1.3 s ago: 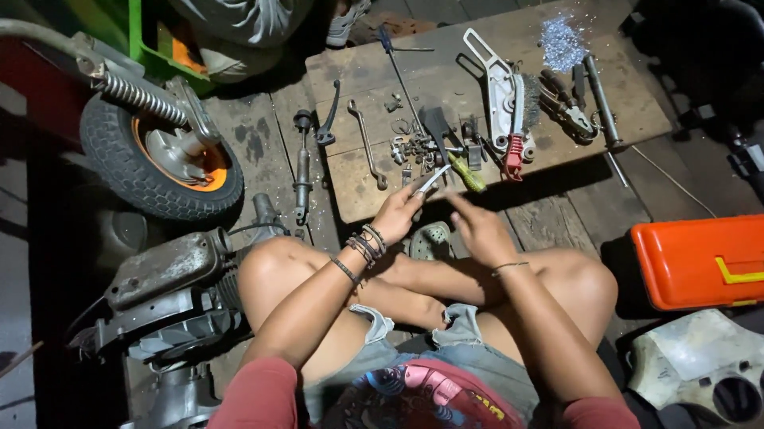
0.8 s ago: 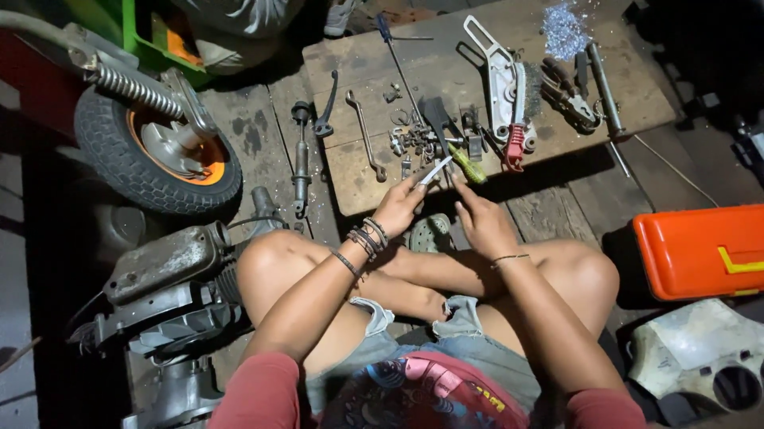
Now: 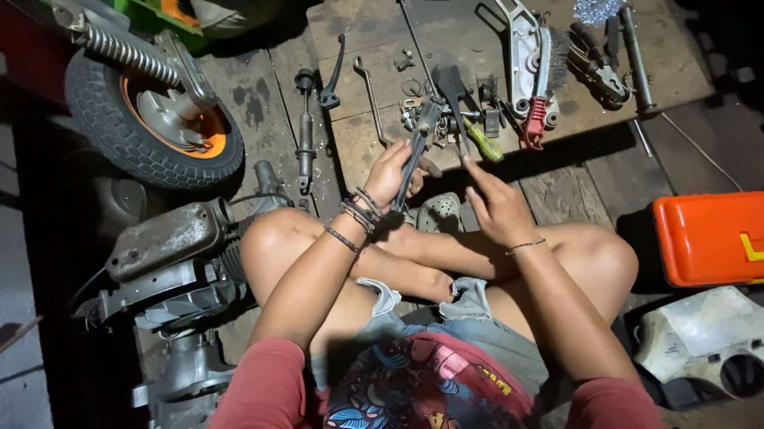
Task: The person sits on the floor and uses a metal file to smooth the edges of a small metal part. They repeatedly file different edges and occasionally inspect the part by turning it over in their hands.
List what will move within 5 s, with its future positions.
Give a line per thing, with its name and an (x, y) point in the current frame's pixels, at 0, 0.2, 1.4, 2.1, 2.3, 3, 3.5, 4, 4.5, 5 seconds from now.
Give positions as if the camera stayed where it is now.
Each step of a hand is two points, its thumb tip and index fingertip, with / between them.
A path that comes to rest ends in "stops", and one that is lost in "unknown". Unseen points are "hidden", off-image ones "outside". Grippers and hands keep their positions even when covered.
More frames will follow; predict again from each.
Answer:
small silver metal part: (415, 149) (420, 148) (435, 143) stops
thin metal file: (463, 151) (447, 162) (443, 156) (450, 153) (430, 169) (429, 171) (443, 162) (447, 156) (450, 151) (431, 165)
left hand: (407, 143)/(418, 145) (410, 146)/(422, 148) (425, 162)/(433, 143) (425, 165)/(431, 147) stops
right hand: (473, 191)/(465, 161) (461, 197)/(451, 169) (462, 193)/(449, 163) (462, 189)/(452, 159) (452, 202)/(437, 173) (453, 203)/(433, 175) (459, 192)/(448, 165) (461, 190)/(448, 160) (462, 188)/(450, 155) (453, 201)/(438, 171)

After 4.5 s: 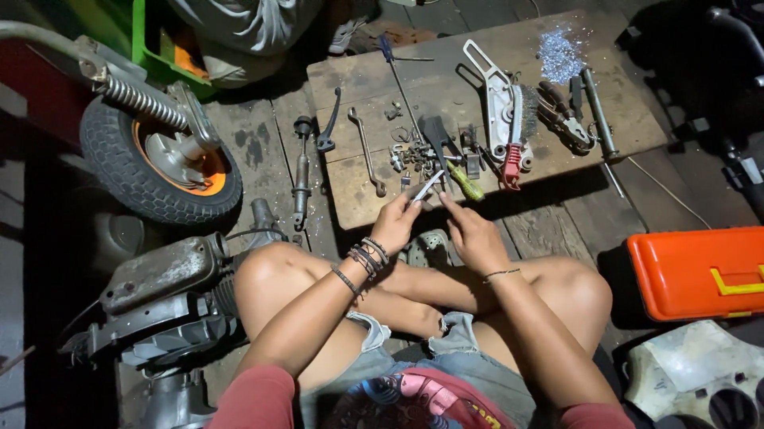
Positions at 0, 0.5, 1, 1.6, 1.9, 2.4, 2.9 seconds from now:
thin metal file: (442, 193) (424, 205) (421, 210) (443, 192) (429, 206) (442, 196) (452, 190)
right hand: (453, 227)/(441, 197) (445, 239)/(430, 211) (440, 245)/(424, 217) (455, 223)/(444, 197) (448, 235)/(435, 208) (455, 226)/(444, 199) (460, 221)/(452, 193)

